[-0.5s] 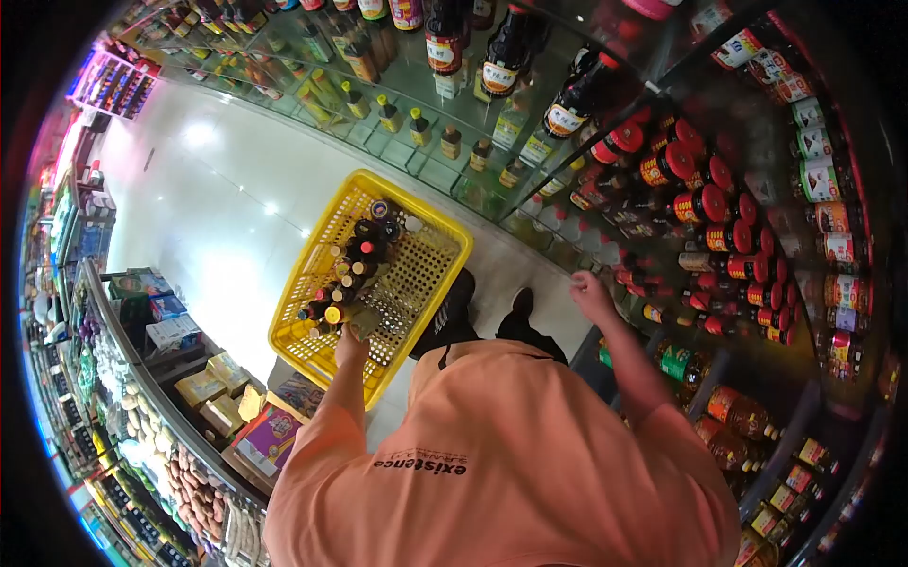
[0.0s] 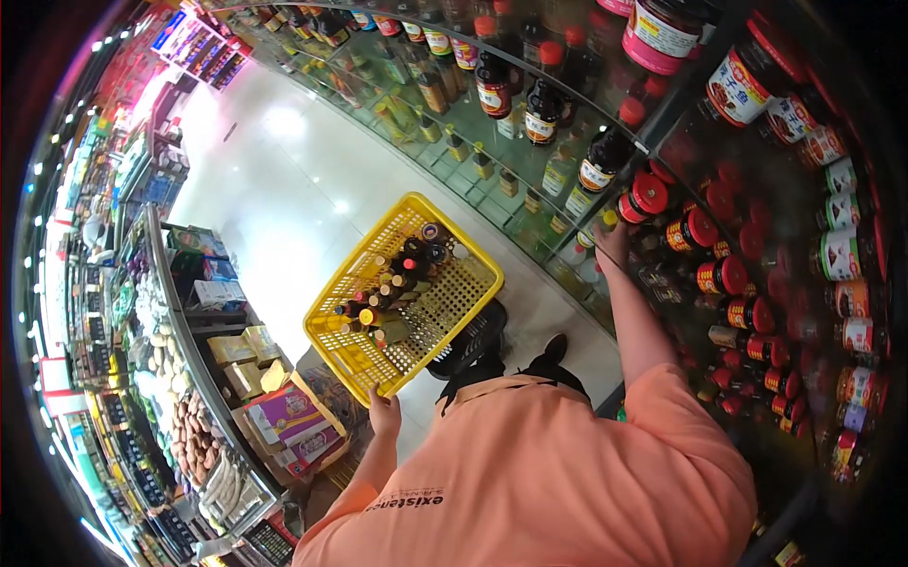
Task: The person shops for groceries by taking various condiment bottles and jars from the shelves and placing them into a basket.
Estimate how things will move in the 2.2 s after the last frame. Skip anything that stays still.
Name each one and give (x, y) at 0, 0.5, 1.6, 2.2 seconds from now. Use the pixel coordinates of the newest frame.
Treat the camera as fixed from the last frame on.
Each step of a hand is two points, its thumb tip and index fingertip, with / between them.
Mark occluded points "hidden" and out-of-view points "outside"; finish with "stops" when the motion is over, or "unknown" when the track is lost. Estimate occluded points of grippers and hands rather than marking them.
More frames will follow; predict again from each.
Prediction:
clear yellow-capped bottle: (594, 230) (578, 285) (434, 326) (385, 317)
left hand: (394, 397)/(376, 383) (451, 358)/(436, 332) (420, 344)/(411, 315) (392, 318)/(386, 307)
right hand: (596, 225)/(618, 208) (589, 287)/(599, 277) (415, 332)/(433, 316) (519, 366)/(525, 359)

